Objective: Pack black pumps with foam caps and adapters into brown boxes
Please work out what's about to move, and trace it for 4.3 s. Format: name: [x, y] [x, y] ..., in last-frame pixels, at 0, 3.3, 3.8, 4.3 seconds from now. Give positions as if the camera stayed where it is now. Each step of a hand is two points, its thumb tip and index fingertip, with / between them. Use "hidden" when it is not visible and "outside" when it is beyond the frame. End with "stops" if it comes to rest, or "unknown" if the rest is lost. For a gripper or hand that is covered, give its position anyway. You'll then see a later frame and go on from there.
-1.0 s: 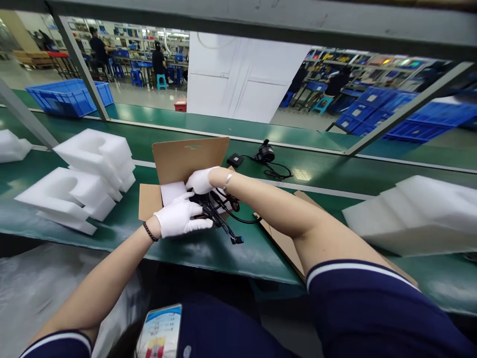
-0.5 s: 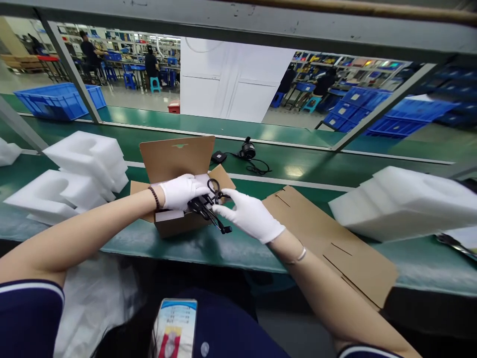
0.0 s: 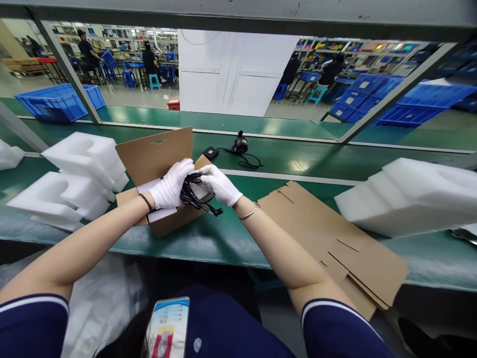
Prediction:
brown cardboard box: [170, 194] [149, 187] [148, 186] [146, 183]
black adapter with bundled cable: [195, 192] [166, 185] [164, 182] [163, 181]
left hand: [192, 192]/[194, 179] [164, 185]/[163, 174] [163, 186]/[164, 174] [158, 180]/[158, 178]

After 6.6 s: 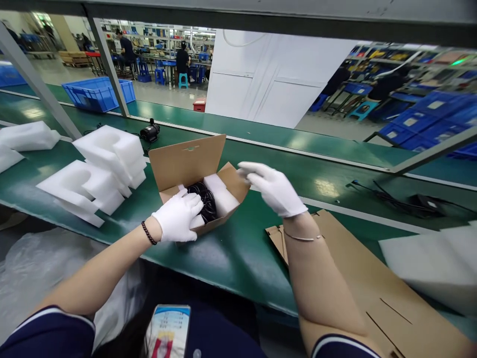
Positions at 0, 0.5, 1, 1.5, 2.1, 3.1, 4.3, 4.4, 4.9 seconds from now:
brown cardboard box: [198, 194] [197, 202] [197, 202] [190, 200] [191, 202] [194, 197] [189, 190] stops
left hand: [195, 233]/[197, 213] [187, 218]/[187, 203] [174, 199]/[153, 174] [172, 207]/[163, 198] [182, 216]/[169, 202] [191, 213]/[187, 205] [182, 201]/[182, 196] [181, 200]/[182, 196] [180, 201]/[180, 208]
right hand: [238, 182]/[231, 172] [217, 181]/[217, 182] [224, 204]/[218, 183] [219, 196]/[217, 181] [220, 203]/[218, 186] [213, 212]/[212, 205] [196, 203]/[198, 193] [196, 202]/[198, 195] [196, 201]/[197, 210]

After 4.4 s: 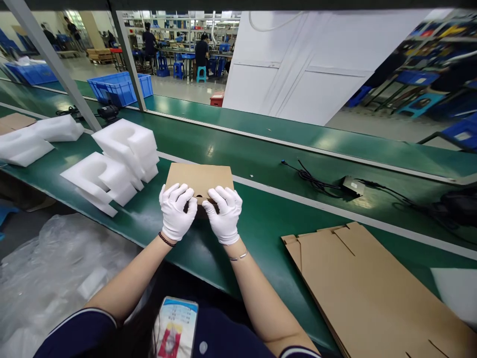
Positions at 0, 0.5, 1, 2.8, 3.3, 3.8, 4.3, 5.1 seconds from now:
brown cardboard box: [200, 186] [200, 185] [198, 175] [186, 133] stops
brown cardboard box: [367, 293] [367, 293] [367, 293] [258, 269] [247, 295] [251, 291] [243, 292] [201, 188]
left hand: [191, 198]/[192, 195] [190, 199]/[189, 206] [194, 185]/[193, 183] [227, 162]/[214, 168] [238, 242]/[234, 228] [226, 234]/[235, 225] [218, 283]/[228, 265] [147, 186]/[153, 176]
right hand: [206, 202]/[209, 194] [207, 200]/[207, 211] [204, 187]/[206, 184] [340, 190]/[280, 187] [276, 254]/[255, 240] [307, 273]/[286, 233] [301, 305]/[279, 289] [314, 250]/[321, 231]

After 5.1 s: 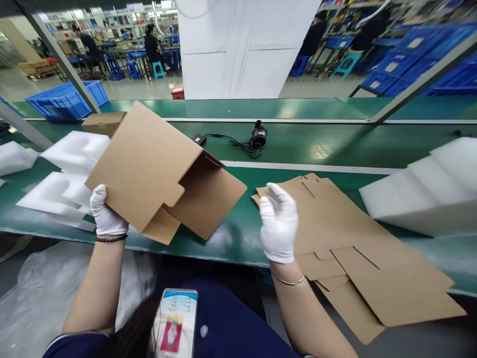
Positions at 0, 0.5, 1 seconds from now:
brown cardboard box: [160, 174] [148, 185] [183, 178]
left hand: [108, 186]/[115, 177] [89, 194]/[103, 186] unknown
right hand: [259, 197]/[266, 182] [219, 199]/[222, 199] [209, 195]/[205, 194]

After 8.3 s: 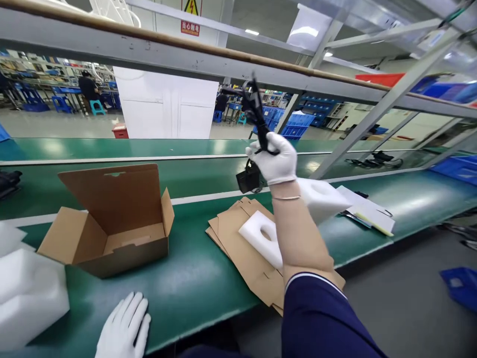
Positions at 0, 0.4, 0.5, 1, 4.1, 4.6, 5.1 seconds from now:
black pump: hidden [250, 180] [250, 180] [250, 180] outside outside outside
black power adapter with cord: [250, 177] [240, 227] [239, 229] [238, 226] [235, 236] stops
left hand: [144, 317]/[146, 301] [145, 318]/[147, 306] [146, 318]/[147, 305] [175, 340]/[181, 310] outside/[151, 313] outside/[133, 335] outside/[101, 322]
right hand: [269, 136]/[271, 150] [252, 250]/[252, 257] [240, 269]/[243, 273] [228, 308]/[230, 291] unknown

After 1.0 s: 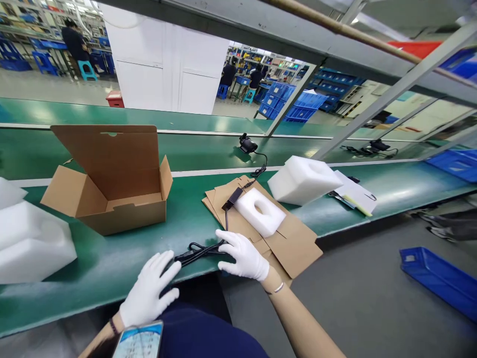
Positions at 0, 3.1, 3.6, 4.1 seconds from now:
black pump: [247, 144] [141, 293] [118, 316] [82, 297]
left hand: [172, 283]/[177, 262] [144, 296]/[151, 261] [131, 313]/[136, 275] [113, 294]/[108, 265]

